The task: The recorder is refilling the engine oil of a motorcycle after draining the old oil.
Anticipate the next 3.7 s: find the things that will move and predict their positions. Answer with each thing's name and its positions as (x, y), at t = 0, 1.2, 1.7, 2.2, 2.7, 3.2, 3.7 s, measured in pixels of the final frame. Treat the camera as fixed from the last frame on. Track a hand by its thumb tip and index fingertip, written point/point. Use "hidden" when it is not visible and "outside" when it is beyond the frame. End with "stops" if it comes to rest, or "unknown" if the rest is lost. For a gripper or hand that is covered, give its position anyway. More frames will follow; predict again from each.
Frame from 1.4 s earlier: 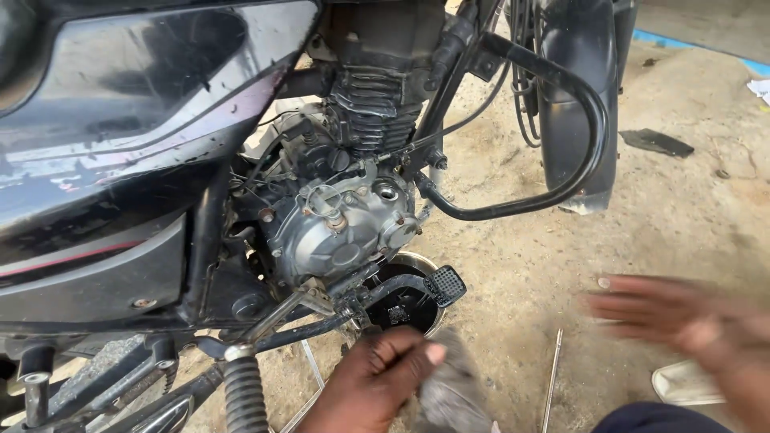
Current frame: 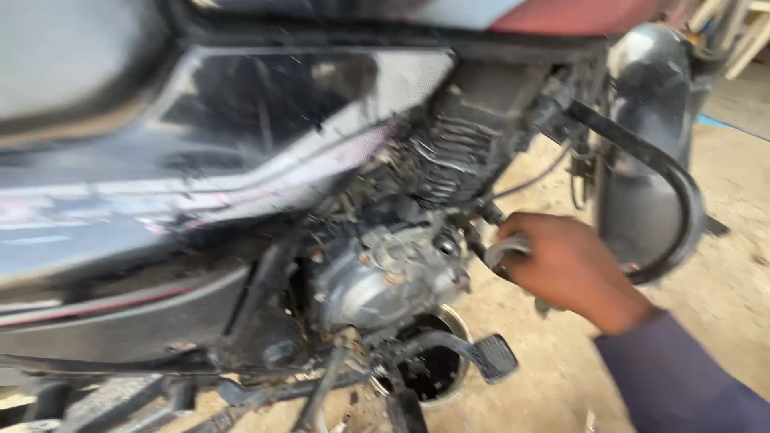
grey cloth rag: (508, 250) (468, 235) (423, 402) (418, 400) (426, 397) (444, 413) (420, 405)
black oil filler cap: (407, 209) (407, 209) (407, 209) (412, 212) (475, 368) (465, 395) (456, 421)
right hand: (501, 260)/(495, 240) (480, 267)/(452, 247) (435, 350)/(425, 330) (397, 224)/(426, 216) (504, 362)/(485, 346) (482, 401)/(468, 399) (463, 414)/(463, 416)

